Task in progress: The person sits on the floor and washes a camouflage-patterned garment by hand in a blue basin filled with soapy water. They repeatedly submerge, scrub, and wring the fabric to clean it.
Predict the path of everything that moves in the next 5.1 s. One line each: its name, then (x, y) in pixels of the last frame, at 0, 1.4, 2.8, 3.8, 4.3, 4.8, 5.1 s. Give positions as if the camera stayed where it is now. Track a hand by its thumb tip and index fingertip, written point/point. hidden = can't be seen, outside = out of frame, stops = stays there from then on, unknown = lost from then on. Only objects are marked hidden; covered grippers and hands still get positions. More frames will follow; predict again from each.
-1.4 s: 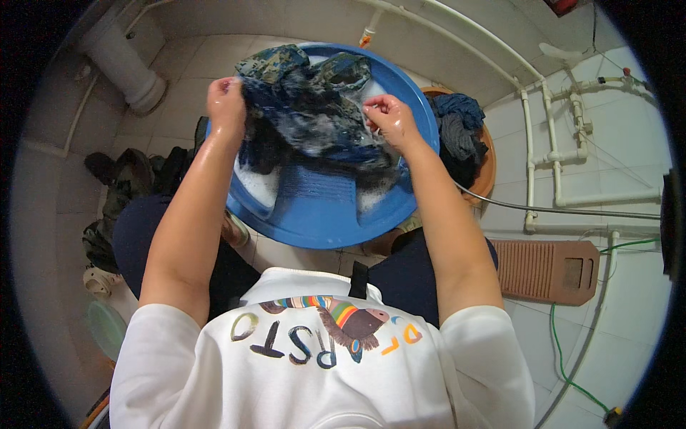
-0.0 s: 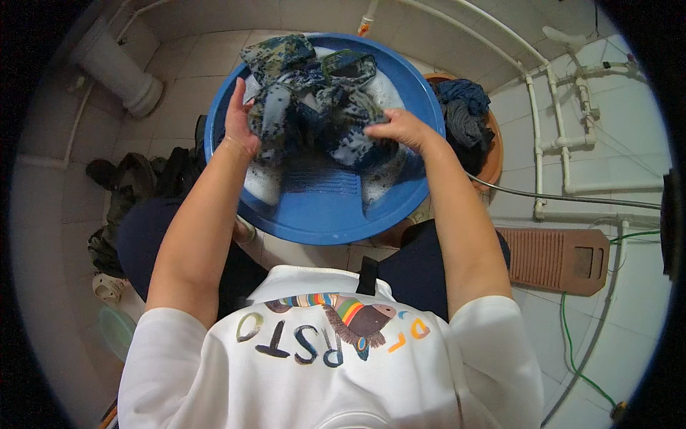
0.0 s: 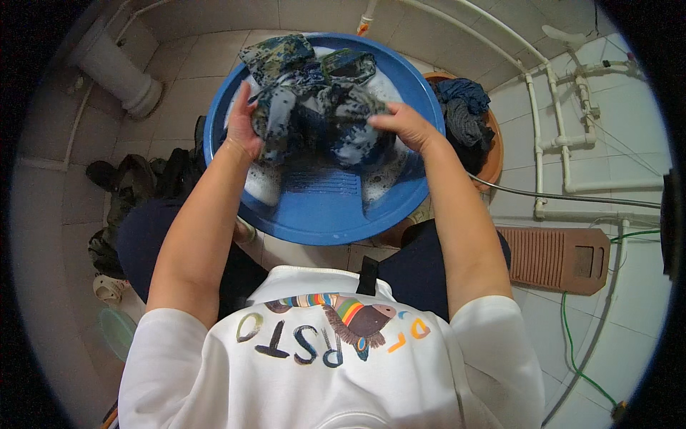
blue-green camouflage garment: (315, 110) (314, 110) (314, 107) (307, 103) (312, 108) (309, 101) (306, 99)
left hand: (258, 86)/(278, 91) (311, 126)/(314, 115) (315, 109)/(313, 113) (324, 117)/(337, 124) (311, 114)/(314, 117) (319, 113)/(333, 121) (310, 120)/(323, 125)
right hand: (380, 111)/(371, 112) (372, 133)/(377, 129) (376, 133)/(383, 129) (345, 105)/(350, 118) (365, 124)/(376, 128) (310, 126)/(324, 130) (297, 131)/(307, 139)

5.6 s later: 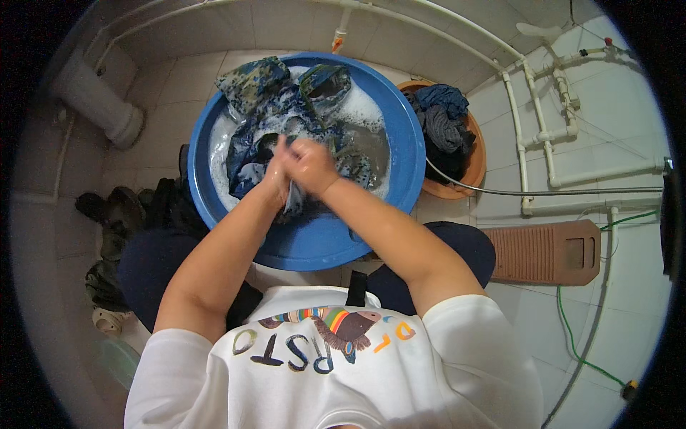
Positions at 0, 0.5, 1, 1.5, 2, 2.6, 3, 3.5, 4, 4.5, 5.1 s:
left hand: (291, 136)/(309, 145) (284, 135)/(294, 139) (282, 143)/(296, 146) (294, 141)/(309, 144) (285, 140)/(281, 143) (302, 145)/(312, 147) (297, 144)/(313, 146) (276, 135)/(297, 137) (299, 145)/(312, 148) (304, 138)/(321, 148) (268, 137)/(290, 140)
right hand: (285, 150)/(296, 158) (338, 154)/(360, 152) (274, 178)/(278, 165) (307, 138)/(311, 137) (344, 156)/(355, 156) (303, 147)/(309, 148) (298, 146)/(305, 142) (333, 135)/(349, 131) (295, 145)/(304, 146) (343, 133)/(359, 133) (275, 172)/(284, 164)

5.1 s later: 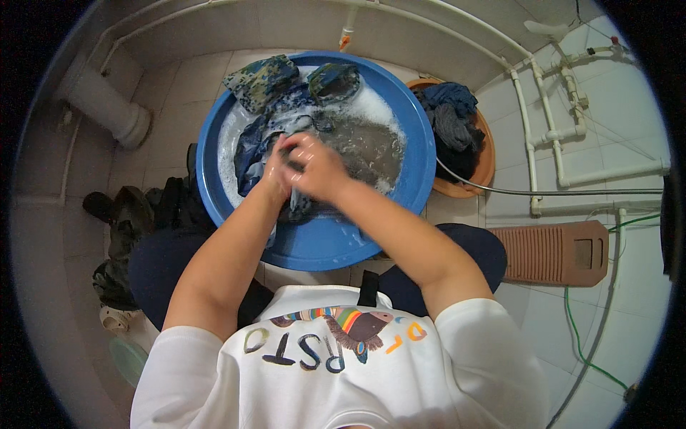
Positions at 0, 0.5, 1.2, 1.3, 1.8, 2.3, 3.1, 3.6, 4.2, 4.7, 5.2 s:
blue-green camouflage garment: (285, 122) (291, 127) (301, 128) (302, 130) (297, 130) (305, 132) (293, 131) (292, 130) (302, 132) (294, 130) (303, 132)
left hand: (278, 135)/(301, 138) (296, 148)/(309, 153) (294, 135)/(307, 140) (291, 134)/(309, 139) (321, 145)/(333, 150) (310, 136)/(328, 146) (292, 145)/(311, 141) (306, 139)/(325, 145) (292, 132)/(311, 140) (313, 147)/(325, 150) (316, 135)/(331, 146)
right hand: (286, 171)/(294, 163) (290, 165)/(300, 164) (354, 146)/(369, 145) (336, 141)/(348, 134) (329, 135)/(335, 143) (369, 118)/(381, 130) (282, 176)/(291, 167) (316, 140)/(325, 141) (332, 140)/(343, 126) (321, 138)/(332, 145) (367, 125)/(381, 134)

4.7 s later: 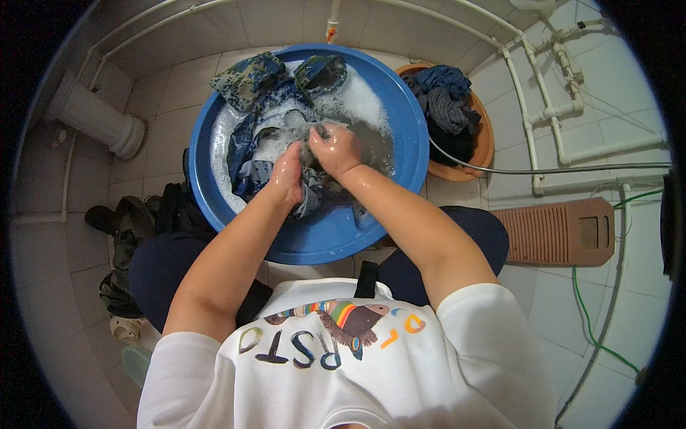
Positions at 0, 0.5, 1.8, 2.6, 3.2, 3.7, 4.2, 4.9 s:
blue-green camouflage garment: (279, 127) (290, 127) (280, 130) (266, 129) (279, 129) (285, 130) (277, 128) (292, 137)
left hand: (300, 142)/(313, 143) (301, 129)/(319, 139) (297, 132)/(317, 138) (260, 147)/(276, 142) (301, 133)/(319, 139) (287, 138)/(284, 144) (283, 139)/(300, 141) (277, 124)/(259, 115)
right hand: (306, 132)/(318, 138) (354, 114)/(369, 122) (318, 133)/(334, 135) (258, 190)/(269, 179) (313, 129)/(329, 131) (350, 135)/(368, 132) (287, 156)/(293, 141) (344, 135)/(353, 126)

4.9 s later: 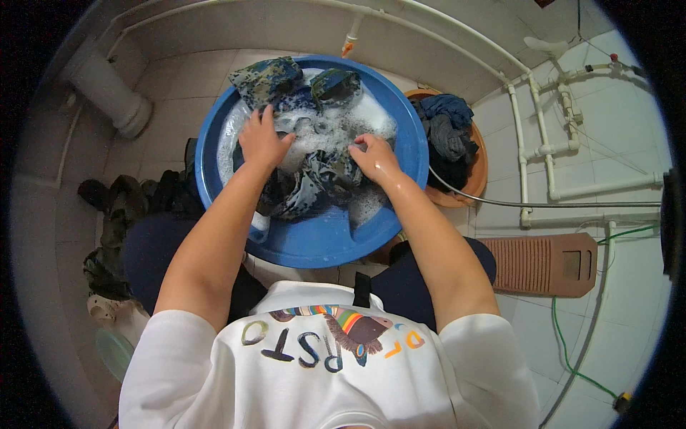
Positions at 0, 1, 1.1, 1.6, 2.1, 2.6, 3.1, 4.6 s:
blue-green camouflage garment: (301, 145) (289, 146) (290, 146) (279, 147) (271, 152) (290, 162) (294, 164) (296, 164)
left hand: (288, 129)/(273, 118) (281, 145)/(263, 143) (271, 141)/(255, 139) (294, 168)/(293, 158) (310, 223)/(304, 217) (262, 151)/(257, 130) (276, 171)/(262, 168) (306, 139)/(302, 107)
right hand: (351, 150)/(360, 143) (327, 158)/(334, 155) (322, 156)/(329, 155) (299, 159)/(295, 161) (335, 152)/(321, 129) (317, 168)/(330, 164) (343, 139)/(344, 132) (345, 106)/(345, 110)

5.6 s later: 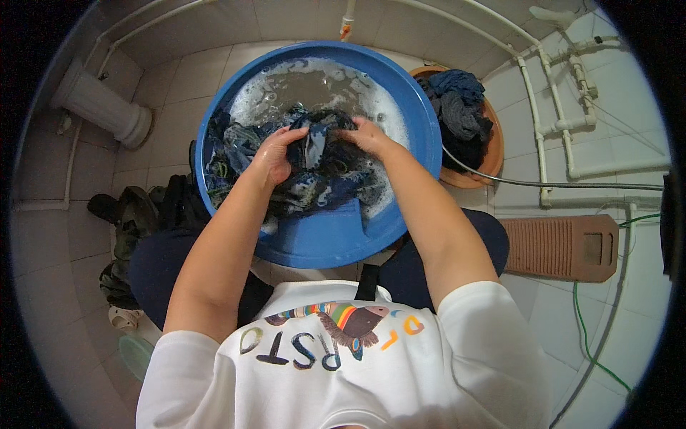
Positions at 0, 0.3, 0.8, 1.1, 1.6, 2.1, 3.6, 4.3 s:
blue-green camouflage garment: (300, 163) (301, 165) (295, 162) (263, 159) (265, 159) (299, 163) (301, 162) (272, 161)
left hand: (302, 126)/(306, 123) (311, 133)/(306, 127) (287, 117)/(298, 114) (300, 129)/(300, 119) (293, 126)/(308, 129) (302, 128)/(302, 117) stops
right hand: (333, 133)/(346, 121) (371, 124)/(383, 115) (322, 142)/(317, 119) (278, 179)/(278, 158) (293, 131)/(302, 133) (351, 132)/(364, 122) (360, 141)/(371, 136) (310, 128)/(321, 138)

